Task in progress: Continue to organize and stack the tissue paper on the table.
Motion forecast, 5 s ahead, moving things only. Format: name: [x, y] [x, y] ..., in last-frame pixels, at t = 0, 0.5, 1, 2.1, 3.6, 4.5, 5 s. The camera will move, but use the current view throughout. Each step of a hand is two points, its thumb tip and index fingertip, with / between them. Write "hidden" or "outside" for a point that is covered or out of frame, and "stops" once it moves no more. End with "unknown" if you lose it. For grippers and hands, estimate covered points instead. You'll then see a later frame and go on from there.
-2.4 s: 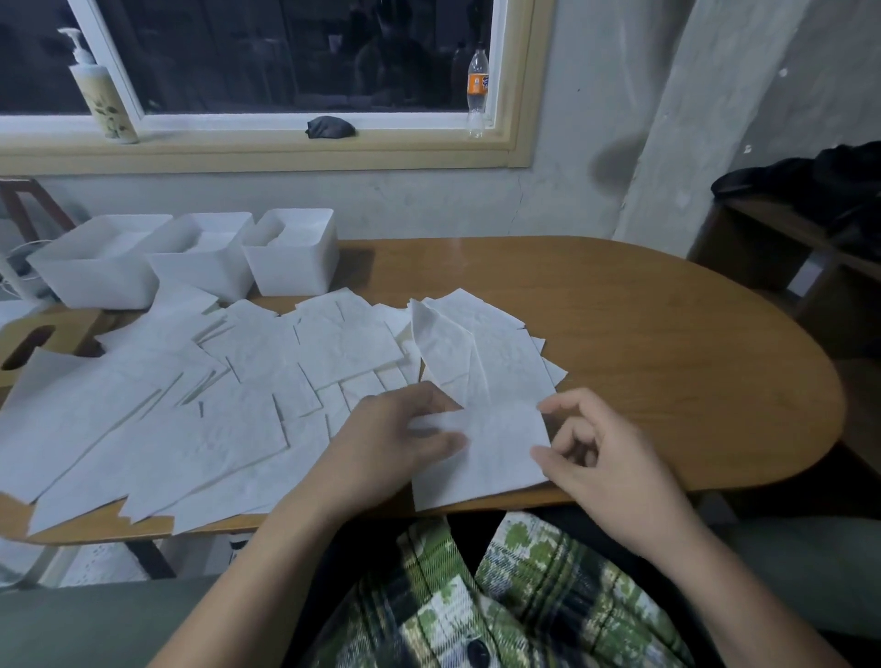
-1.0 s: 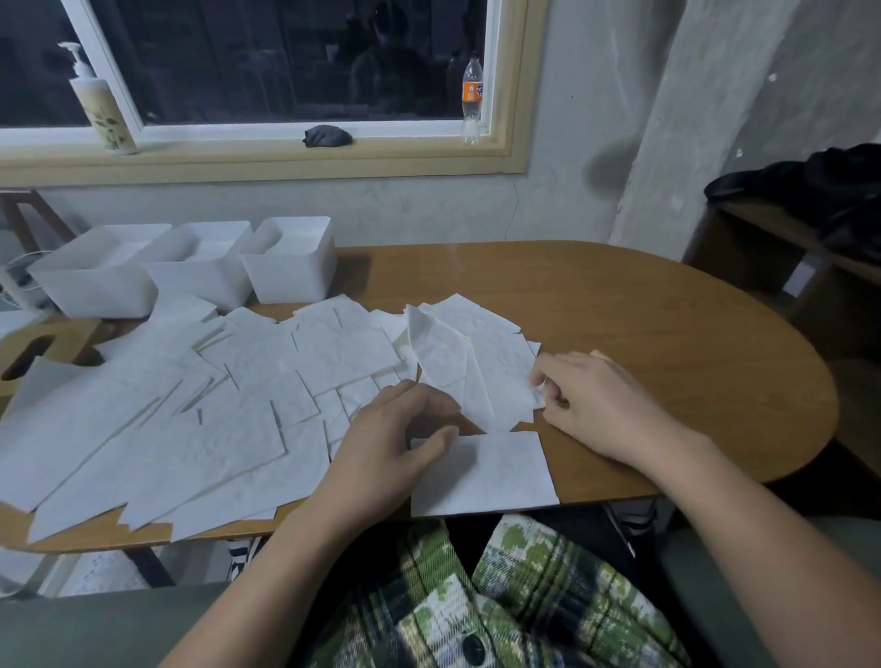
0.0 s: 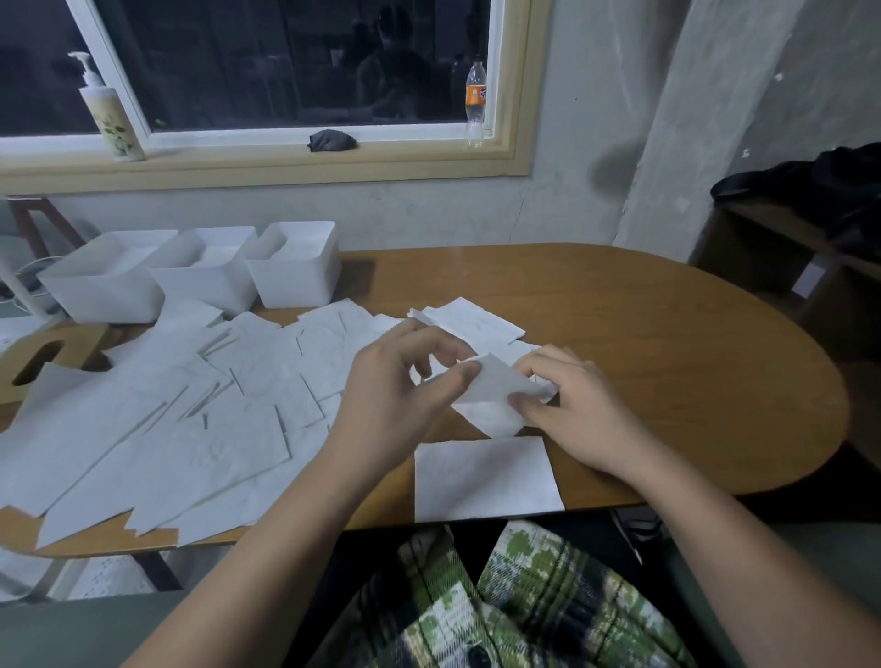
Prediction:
white tissue sheet: [493, 383] [498, 434] [490, 476] [492, 479] hidden hidden hidden
white tissue sheet: [496, 415] [496, 415] [496, 415] [491, 407] [492, 470] [493, 479] [493, 479]
white tissue sheet: hidden hidden [548, 383] [548, 383] [548, 383] [499, 396] [497, 392]
left hand: [469, 364]/[470, 369] [430, 417]/[416, 431] [435, 455]/[418, 450] [466, 431]/[467, 396] [440, 460]/[421, 457] [450, 445]/[446, 431] [506, 424]/[488, 374]
right hand: [513, 401]/[516, 396] [542, 410]/[542, 395] [527, 462]/[534, 426] [529, 401]/[533, 409] [536, 448]/[541, 422] [534, 406]/[545, 414] [530, 393]/[538, 400]

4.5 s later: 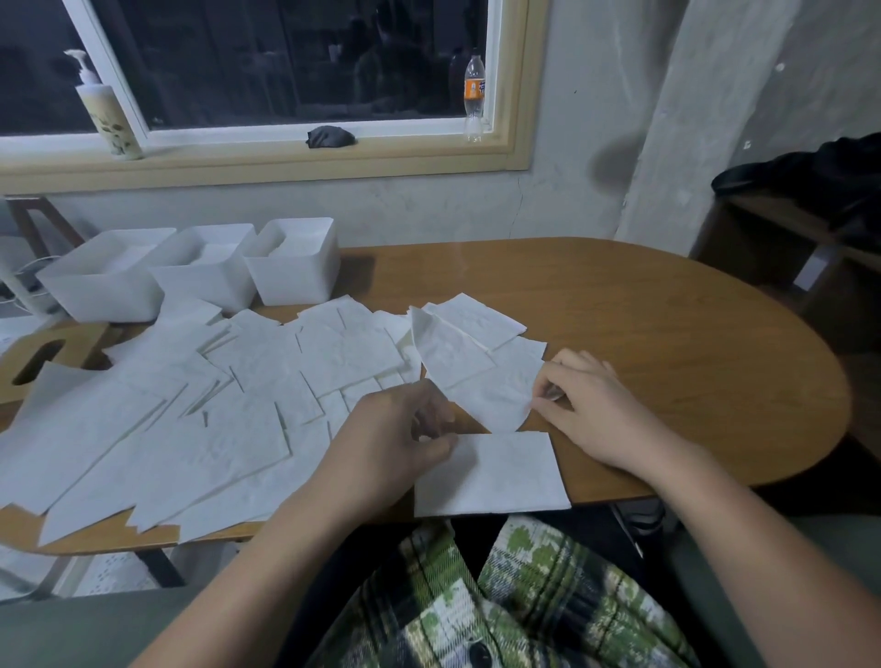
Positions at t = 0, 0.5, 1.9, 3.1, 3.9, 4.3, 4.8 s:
white tissue sheet: [498, 391] [496, 387] [490, 471] [490, 474] [490, 474] [490, 474] hidden
white tissue sheet: [449, 350] [449, 350] [449, 350] [452, 341] [482, 372] [485, 383] [495, 457]
left hand: [449, 440]/[446, 427] [505, 419]/[487, 369] [448, 457]/[422, 443] [446, 367]/[452, 358] [438, 339]/[438, 342] [415, 368]/[408, 385] [428, 453]/[408, 475]
right hand: [534, 401]/[545, 409] [529, 387]/[538, 395] [539, 453]/[537, 416] [548, 429]/[545, 422] [505, 405]/[516, 362] [546, 390]/[545, 396] [546, 440]/[551, 419]

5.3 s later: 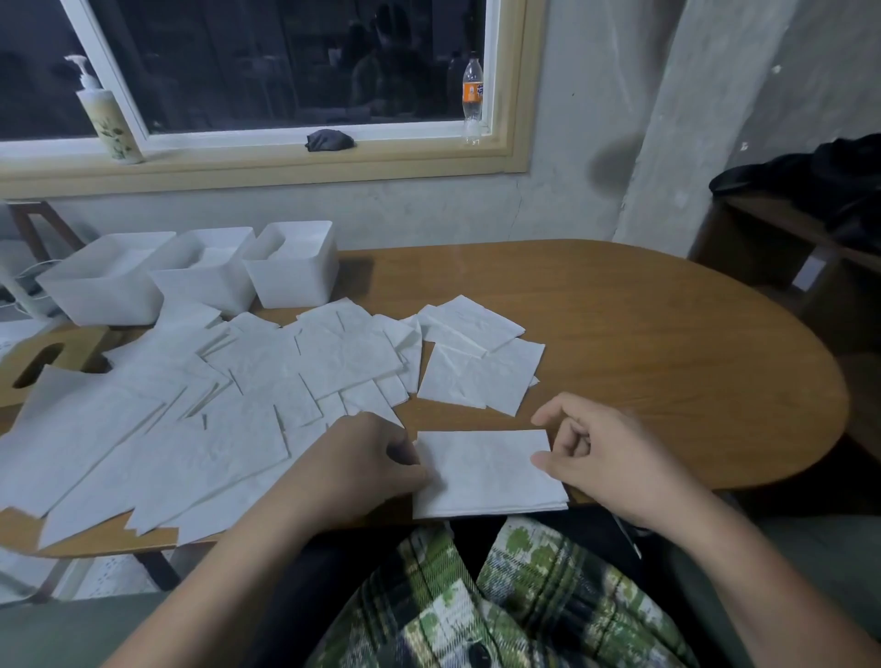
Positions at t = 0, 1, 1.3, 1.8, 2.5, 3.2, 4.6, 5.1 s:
white tissue sheet: [505, 375] [456, 394] [431, 407] [446, 401] [463, 418] [481, 472] [462, 489] [462, 489]
white tissue sheet: hidden hidden hidden hidden hidden [486, 388] [450, 401] [443, 419]
left hand: [423, 470]/[401, 483] [427, 435]/[431, 405] [428, 434]/[434, 423] [416, 417]/[423, 405] [408, 405]/[409, 413] [432, 463]/[417, 444] [431, 446]/[423, 394] [415, 433]/[416, 425]
right hand: [535, 456]/[536, 431] [480, 413]/[487, 417] [453, 431]/[460, 436] [490, 415]/[487, 405] [529, 382]/[532, 389] [524, 442]/[532, 429] [477, 409]/[487, 418] [424, 459]/[435, 428]

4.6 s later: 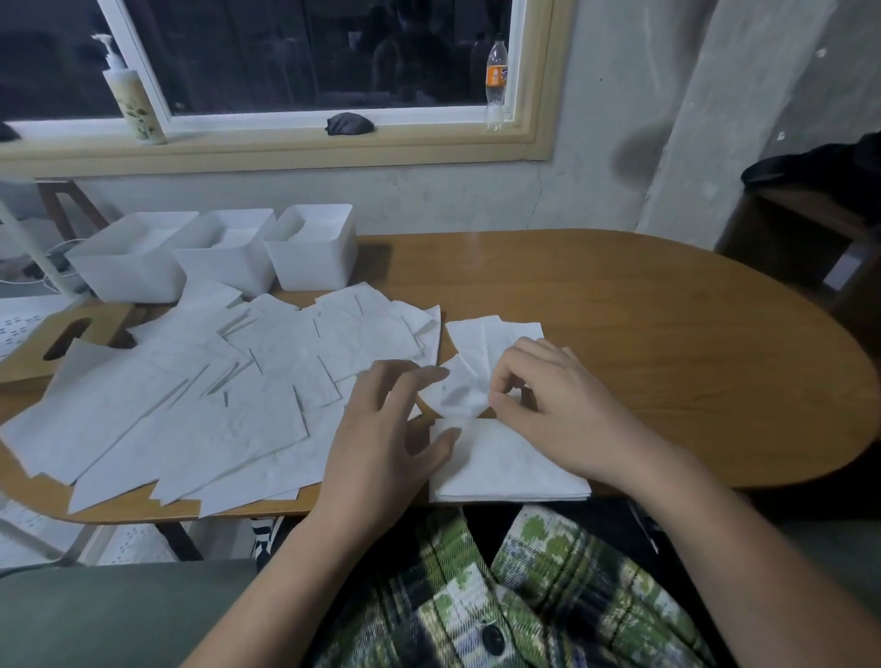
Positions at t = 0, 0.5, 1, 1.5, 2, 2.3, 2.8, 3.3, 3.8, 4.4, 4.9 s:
white tissue sheet: [471, 387] [463, 405] [460, 391] [496, 409] [508, 454] stops
white tissue sheet: [515, 336] [515, 336] [515, 336] [515, 336] [515, 336] [515, 336] [519, 357] [492, 379] [453, 431] [455, 406] [476, 419]
left hand: [450, 431]/[444, 379] [434, 417]/[436, 410] [419, 401]/[417, 406] [418, 410]/[417, 425] [439, 446]/[430, 465] [445, 454]/[425, 465] [432, 426]/[428, 421] [440, 434]/[438, 400] [432, 434]/[436, 428] [418, 423]/[419, 419] [412, 418]/[409, 427]
right hand: [497, 396]/[508, 405] [443, 443]/[455, 414] [496, 382]/[497, 385] [538, 380]/[546, 382] [544, 427]/[551, 413] [546, 430]/[550, 414] [542, 390]/[549, 394] [525, 399]/[533, 406] [451, 443]/[467, 435] [515, 390]/[511, 390] [540, 381]/[546, 382]

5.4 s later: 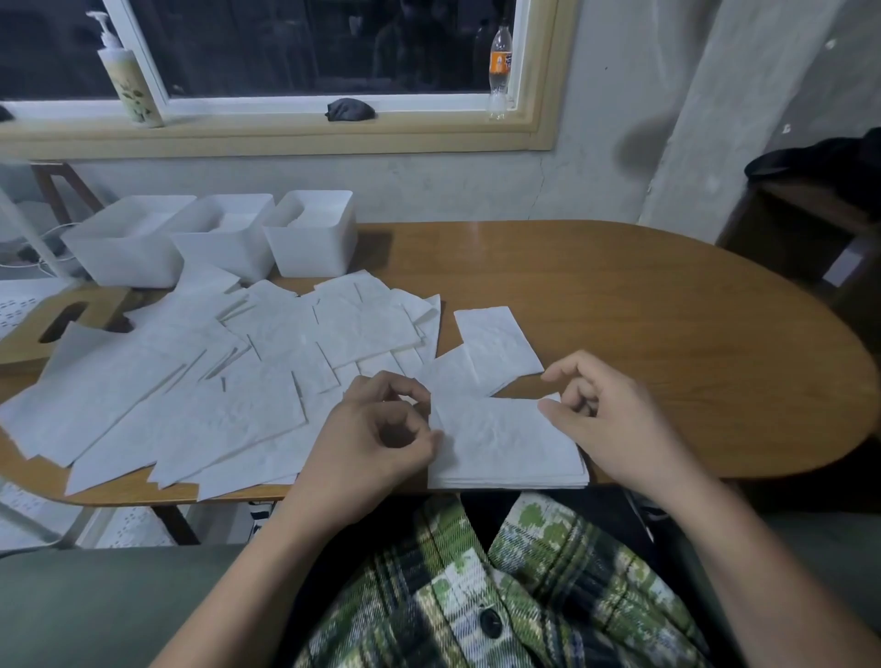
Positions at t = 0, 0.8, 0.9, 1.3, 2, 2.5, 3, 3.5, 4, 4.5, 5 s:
white tissue sheet: [497, 346] [494, 343] [493, 344] [497, 346] [484, 373] [487, 375] [500, 408] [509, 439] stops
white tissue sheet: [453, 376] [453, 376] [453, 376] [453, 376] [453, 376] [453, 376] [453, 376] [453, 376] [483, 369] [476, 368] [482, 374]
left hand: [437, 436]/[423, 458] [410, 404]/[411, 405] [411, 404]/[416, 407] [414, 409]/[417, 395] [470, 379]/[468, 371] [433, 373]/[431, 372] [430, 401]/[421, 410] [449, 435]/[431, 421] [430, 407]/[428, 395] [436, 401]/[434, 392] [444, 377]/[450, 377]
right hand: [543, 405]/[548, 392] [531, 373]/[536, 377] [533, 368]/[537, 377] [529, 361]/[535, 372] [483, 390]/[499, 386] [516, 374]/[520, 375] [543, 390]/[545, 380] [543, 427]/[547, 386] [537, 389]/[527, 378] [520, 375]/[526, 383] [517, 367]/[522, 375]

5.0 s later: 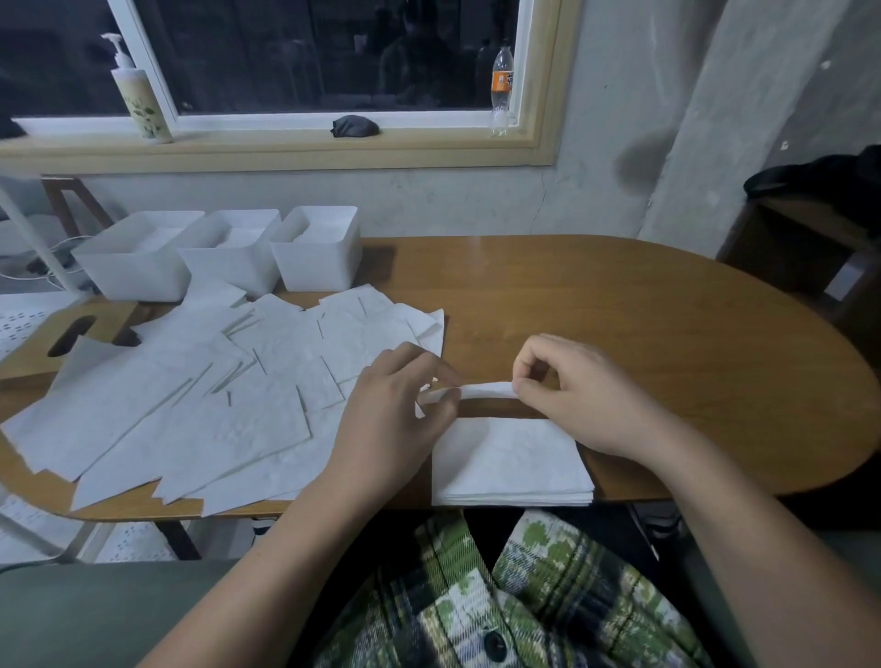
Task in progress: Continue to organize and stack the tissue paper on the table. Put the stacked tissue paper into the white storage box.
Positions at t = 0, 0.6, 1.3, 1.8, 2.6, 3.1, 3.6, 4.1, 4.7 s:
white tissue sheet: [486, 391] [497, 398] [517, 458] hidden hidden hidden hidden hidden hidden
stack of white tissues: hidden hidden [510, 471] [510, 462] [500, 415] [500, 403] [502, 404] [492, 392] [352, 249]
left hand: [448, 393]/[454, 393] [448, 372]/[450, 378] [455, 417]/[457, 414] [476, 442]/[459, 426] [473, 398]/[462, 366] [451, 346]/[457, 369] [435, 338]/[458, 357] [465, 366]/[462, 338] [323, 246]/[314, 240]
right hand: [521, 383]/[526, 392] [532, 383]/[535, 381] [558, 452]/[559, 411] [555, 454]/[567, 429] [540, 415]/[547, 403] [510, 388]/[516, 369] [557, 347]/[542, 383] [530, 374]/[534, 377] [356, 213]/[365, 212]

